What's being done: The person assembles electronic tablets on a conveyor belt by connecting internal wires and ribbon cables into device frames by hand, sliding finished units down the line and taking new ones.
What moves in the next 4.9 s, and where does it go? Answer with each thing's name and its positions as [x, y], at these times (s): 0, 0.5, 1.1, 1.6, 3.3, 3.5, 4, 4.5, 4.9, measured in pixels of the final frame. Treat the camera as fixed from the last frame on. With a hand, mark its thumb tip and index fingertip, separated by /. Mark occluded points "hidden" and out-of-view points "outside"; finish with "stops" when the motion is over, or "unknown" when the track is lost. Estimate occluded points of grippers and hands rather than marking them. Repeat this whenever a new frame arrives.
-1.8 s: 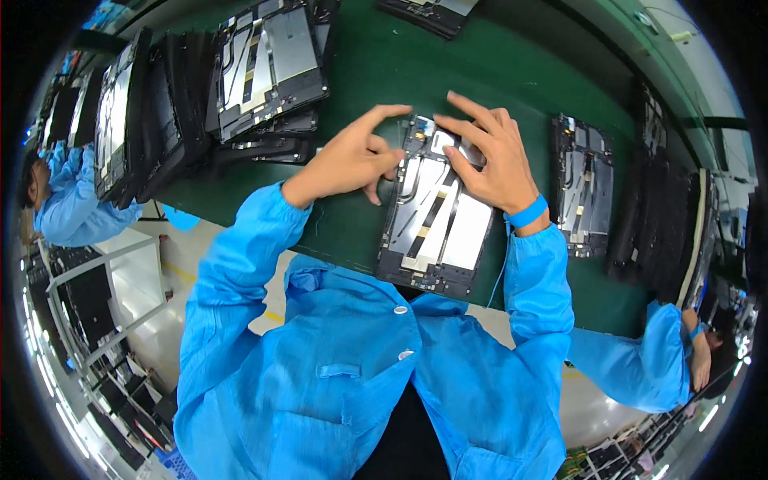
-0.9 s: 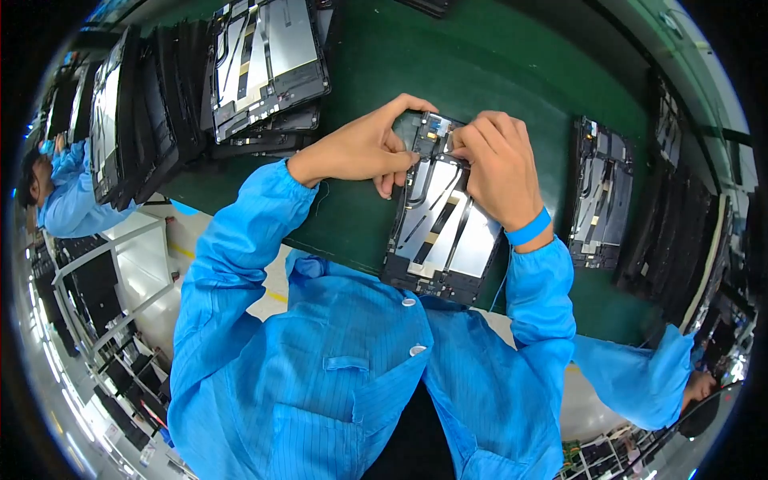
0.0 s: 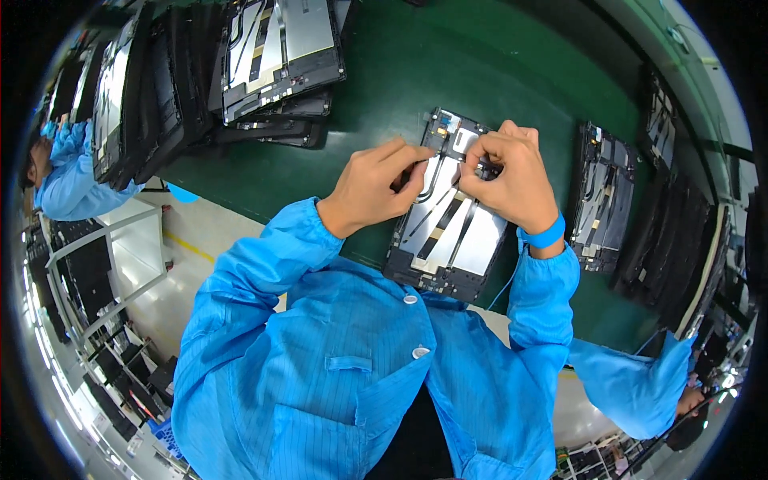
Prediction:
left hand: [421, 167]/[433, 152] [421, 179]/[427, 158] [456, 183]/[495, 117] [457, 230]/[505, 174] [462, 219]/[496, 190] [461, 221]/[492, 191] [460, 222]/[496, 194] [388, 163]/[412, 152] [413, 140]/[414, 113]
right hand: [468, 172]/[477, 169] [461, 189]/[468, 183] [507, 184]/[517, 188] [511, 190]/[518, 194] [500, 174]/[506, 142] [503, 191]/[512, 149] [503, 189]/[522, 176] [513, 179]/[526, 175] [427, 196]/[419, 180]

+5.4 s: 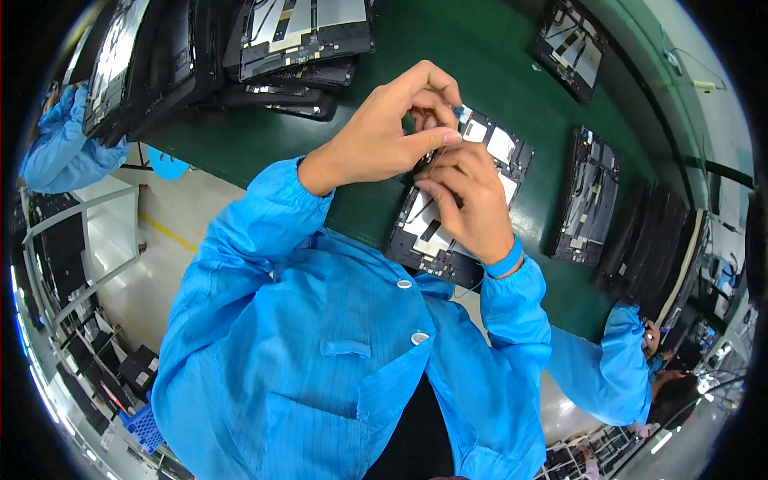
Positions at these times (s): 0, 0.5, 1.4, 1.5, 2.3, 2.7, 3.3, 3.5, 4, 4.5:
open tablet frame with ribbon cables: [460, 196] [459, 197] [454, 196] [451, 196] [444, 194] [443, 191] [453, 194] [483, 161] [571, 61] [500, 13]
open tablet frame with ribbon cables: [570, 49] [570, 49] [570, 49] [570, 49] [570, 49] [570, 49] [570, 49] [570, 49] [570, 49] outside
left hand: [452, 141]/[453, 101] [378, 220]/[402, 211] [393, 186]/[415, 178] [388, 189]/[413, 178] [404, 161]/[422, 149] [404, 146]/[425, 142] [400, 269]/[432, 234] [422, 223]/[461, 192] [553, 54]/[551, 23] outside
right hand: [426, 189]/[428, 172] [434, 183]/[439, 179] [435, 161]/[439, 158] [433, 162]/[437, 158] [437, 139]/[442, 132] [450, 130]/[454, 126] [453, 124]/[461, 127] [512, 135]/[554, 99] [541, 169]/[570, 150] [509, 150]/[537, 131]

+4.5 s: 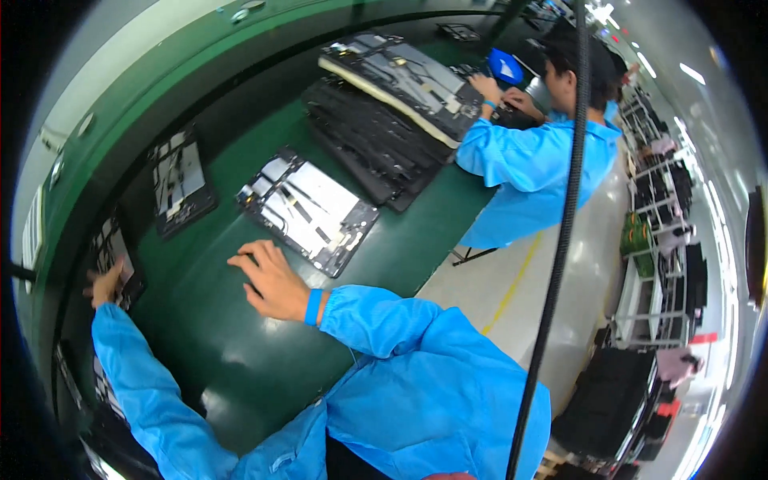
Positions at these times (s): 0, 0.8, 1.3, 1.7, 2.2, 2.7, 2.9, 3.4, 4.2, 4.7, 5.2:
open tablet frame with ribbon cables: [115, 258] [136, 299] [263, 381] [258, 375] [240, 393] [242, 390] [243, 390] [244, 387] [249, 383] stops
left hand: [122, 255]/[101, 267] [123, 287]/[111, 282] [240, 377]/[238, 386] [220, 361]/[191, 329] [234, 376]/[201, 331] [239, 373]/[206, 333] [239, 370]/[204, 328] [237, 370]/[205, 329] [235, 369]/[208, 333] stops
right hand: [251, 287]/[234, 261] [243, 280]/[229, 269] [227, 340]/[209, 332] [244, 342]/[220, 335] [235, 327]/[229, 331] [236, 326]/[232, 326] [237, 325]/[234, 326] [239, 324]/[235, 327] [241, 328]/[239, 329] [240, 330]/[239, 330] [256, 335]/[251, 334]

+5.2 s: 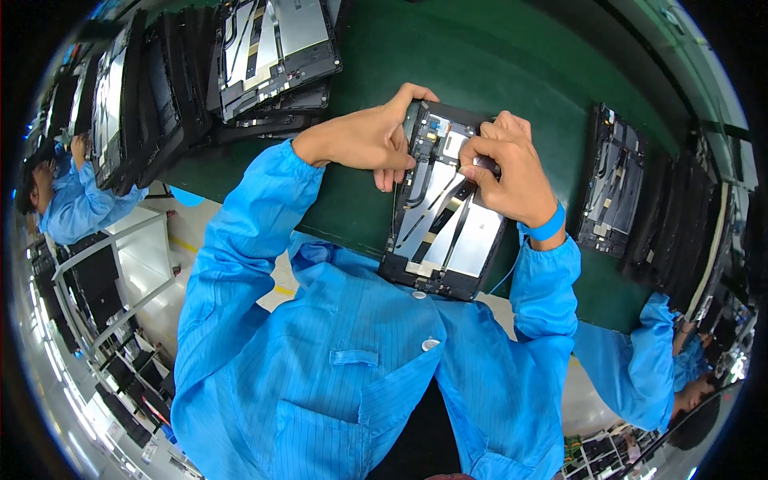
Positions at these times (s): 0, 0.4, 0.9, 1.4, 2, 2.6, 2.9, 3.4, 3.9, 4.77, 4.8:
open tablet frame with ribbon cables: [446, 204] [450, 205] [448, 203] [453, 202] [458, 209] stops
left hand: [414, 161]/[428, 105] [417, 164]/[424, 104] [413, 175]/[421, 165] [416, 174]/[423, 162] [472, 194]/[500, 128] [453, 179]/[504, 113] [455, 211]/[510, 142] [452, 232]/[488, 194] [466, 241]/[498, 193] [474, 210]/[498, 190] [475, 211]/[499, 189]
right hand: [472, 169]/[473, 165] [476, 177]/[476, 172] [477, 186]/[474, 180] [492, 185]/[498, 181] [506, 195]/[516, 199] [507, 195]/[516, 197] [508, 196]/[517, 200] [509, 197]/[517, 200] [508, 197]/[517, 200] [504, 171]/[509, 164] [504, 171]/[508, 162]

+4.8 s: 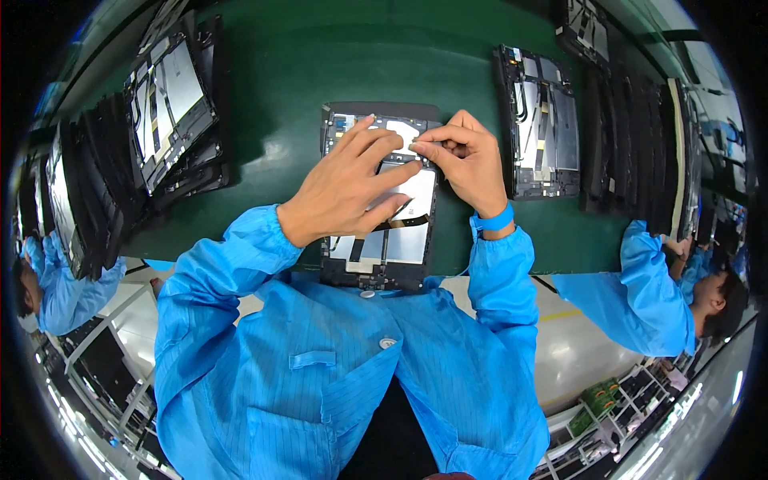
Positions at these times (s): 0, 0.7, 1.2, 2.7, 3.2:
left hand: [397, 198]/[414, 169] [391, 190]/[413, 167] [392, 183]/[411, 164] [397, 179]/[416, 161] [403, 178]/[413, 163]
right hand: [416, 149]/[418, 139] [415, 146]/[416, 134] [413, 144]/[413, 129] [428, 169]/[416, 129] [432, 170]/[420, 133]

